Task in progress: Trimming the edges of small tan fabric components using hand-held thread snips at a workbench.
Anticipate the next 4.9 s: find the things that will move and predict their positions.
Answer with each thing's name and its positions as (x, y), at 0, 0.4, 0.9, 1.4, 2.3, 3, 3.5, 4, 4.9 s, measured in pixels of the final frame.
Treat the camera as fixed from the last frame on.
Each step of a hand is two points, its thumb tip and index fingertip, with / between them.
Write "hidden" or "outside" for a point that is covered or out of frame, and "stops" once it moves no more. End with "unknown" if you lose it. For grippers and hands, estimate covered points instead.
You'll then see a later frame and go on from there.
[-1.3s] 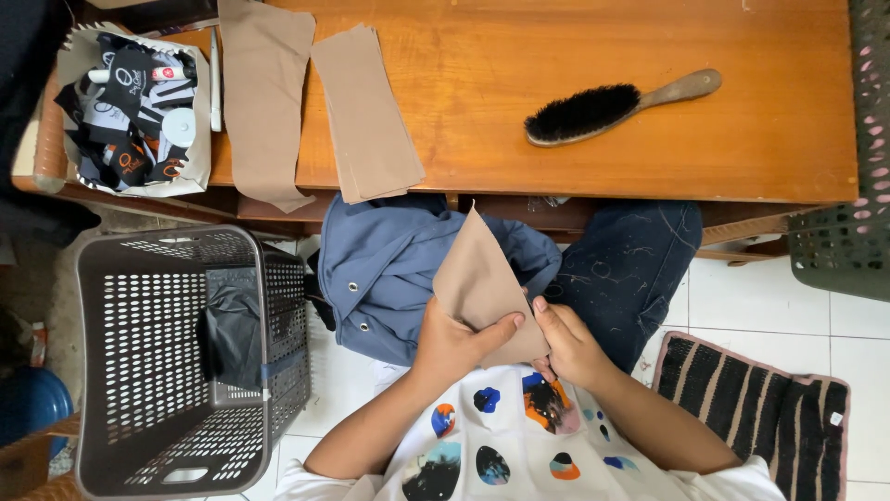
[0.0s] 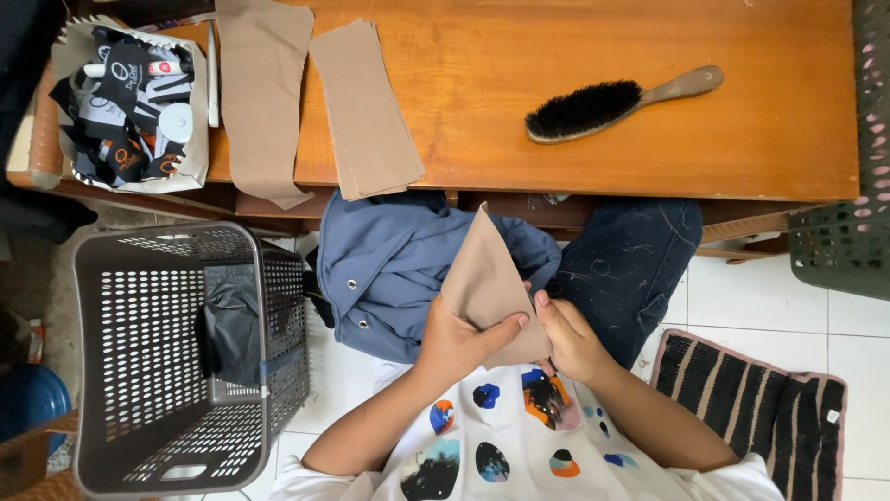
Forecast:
left hand: (530, 321)/(506, 276) (530, 320)/(509, 277) (531, 321)/(507, 276) (534, 321)/(512, 280) (541, 324)/(519, 278) (542, 323)/(522, 278) (547, 328)/(524, 280) (545, 327)/(524, 279) (539, 328)/(524, 270)
right hand: (543, 292)/(524, 345) (545, 292)/(525, 346) (543, 290)/(523, 345) (542, 289)/(524, 340) (545, 285)/(524, 339) (539, 276)/(521, 329) (538, 276)/(524, 325) (537, 271)/(522, 329) (544, 269)/(526, 321)

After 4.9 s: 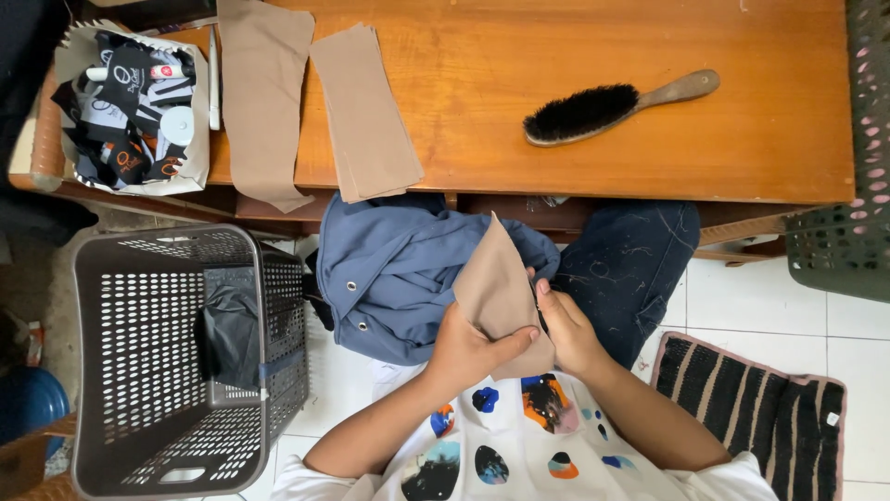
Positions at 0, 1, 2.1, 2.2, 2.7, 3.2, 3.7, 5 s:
left hand: (538, 329)/(523, 272) (544, 337)/(523, 273) (532, 330)/(510, 261) (534, 330)/(511, 261) (527, 319)/(501, 254) (527, 320)/(501, 255) (533, 325)/(509, 262) (537, 337)/(519, 270)
right hand: (543, 271)/(525, 323) (546, 274)/(533, 328) (551, 287)/(531, 337) (549, 289)/(530, 340) (548, 294)/(530, 344) (546, 295)/(525, 338) (550, 294)/(531, 342) (549, 285)/(529, 338)

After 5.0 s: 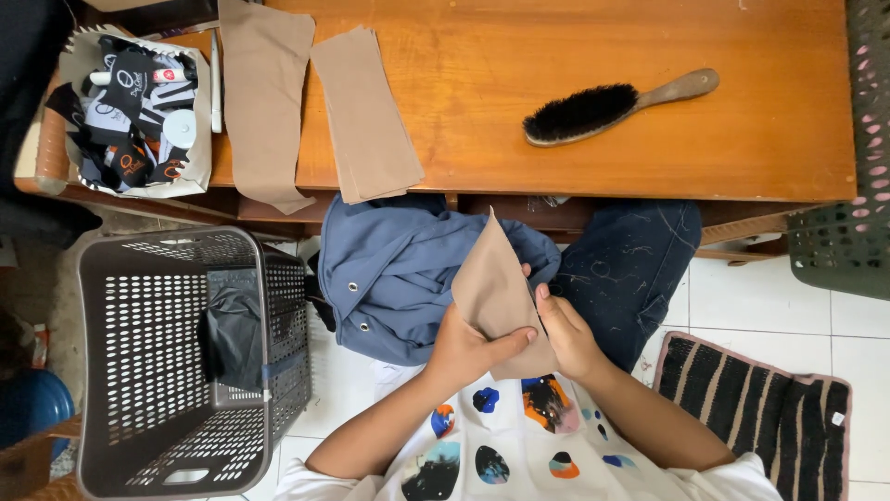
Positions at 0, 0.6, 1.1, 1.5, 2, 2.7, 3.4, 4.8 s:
black thread snips: (537, 303) (537, 303) (537, 302) (537, 301) (536, 300) (539, 302) (542, 300) (545, 287)
left hand: (536, 335)/(518, 269) (537, 336)/(519, 270) (538, 338)/(520, 272) (538, 333)/(522, 273) (542, 332)/(523, 275) (543, 334)/(522, 276) (540, 345)/(524, 293) (503, 295)/(520, 302)
right hand: (549, 284)/(528, 337) (546, 279)/(525, 331) (540, 276)/(520, 330) (545, 280)/(525, 327) (545, 274)/(512, 327) (545, 276)/(521, 323) (548, 275)/(530, 324) (537, 281)/(516, 307)

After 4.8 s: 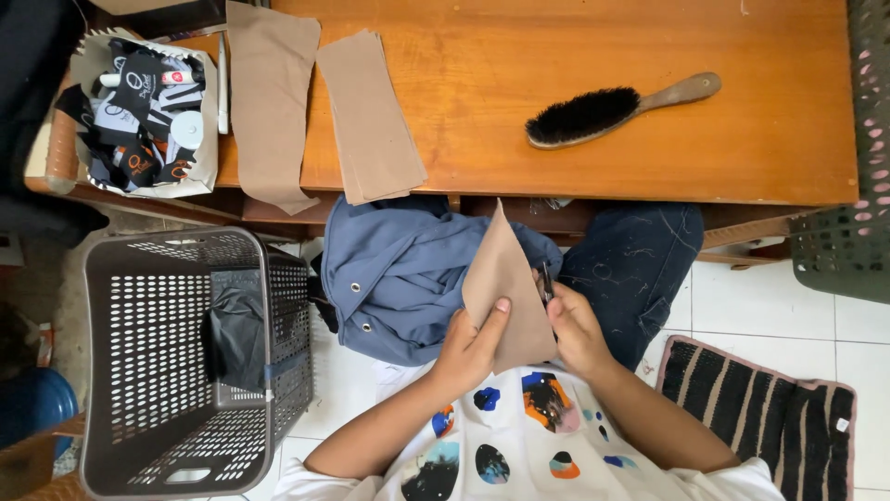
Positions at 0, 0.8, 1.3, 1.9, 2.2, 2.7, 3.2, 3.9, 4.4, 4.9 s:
tan fabric piece: (508, 295) (468, 313) (446, 329) (464, 324) (472, 319) (465, 316) (462, 317) (461, 317) (463, 317) (453, 322)
black thread snips: (547, 288) (529, 306) (522, 318) (514, 342) (528, 339) (525, 334) (515, 337) (516, 333) stops
left hand: (505, 296)/(522, 303) (442, 292)/(446, 261) (445, 307)/(442, 277) (482, 331)/(457, 294) (488, 321)/(467, 291) (484, 317)/(457, 292) (482, 311)/(454, 289) (482, 312)/(452, 284) (488, 317)/(453, 284) (477, 318)/(443, 292)
right hand: (539, 282)/(517, 308) (502, 333)/(514, 333) (516, 307)/(509, 337) (507, 325)/(492, 358) (522, 325)/(504, 355) (524, 320)/(508, 345) (508, 313)/(497, 359) (511, 309)/(497, 349) (522, 318)/(502, 341) (526, 323)/(509, 339)

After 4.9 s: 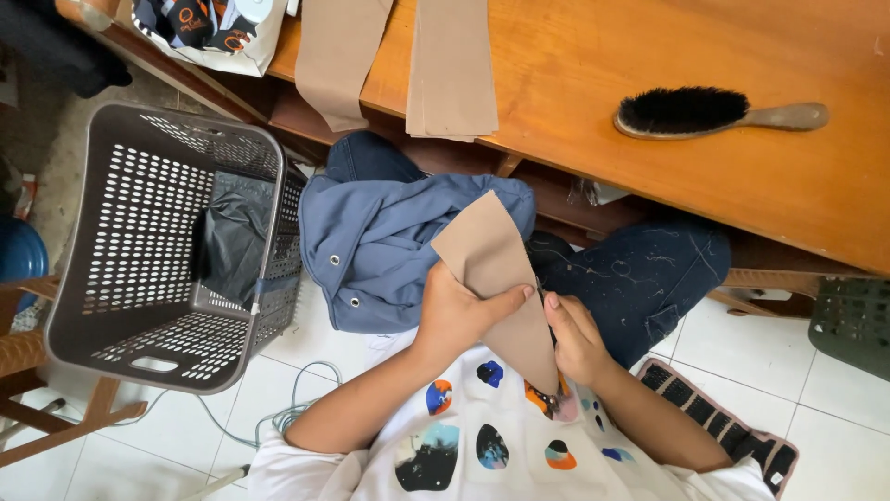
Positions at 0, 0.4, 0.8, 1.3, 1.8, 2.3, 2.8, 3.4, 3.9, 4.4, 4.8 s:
right hand: (557, 306)/(533, 317) (551, 302)/(527, 321) (554, 303)/(533, 317) (555, 306)/(533, 320) (540, 295)/(515, 327) (551, 288)/(530, 341) (549, 301)/(523, 324) (557, 293)/(531, 324) (552, 290)/(530, 332) (559, 289)/(540, 332) (553, 287)/(536, 338)

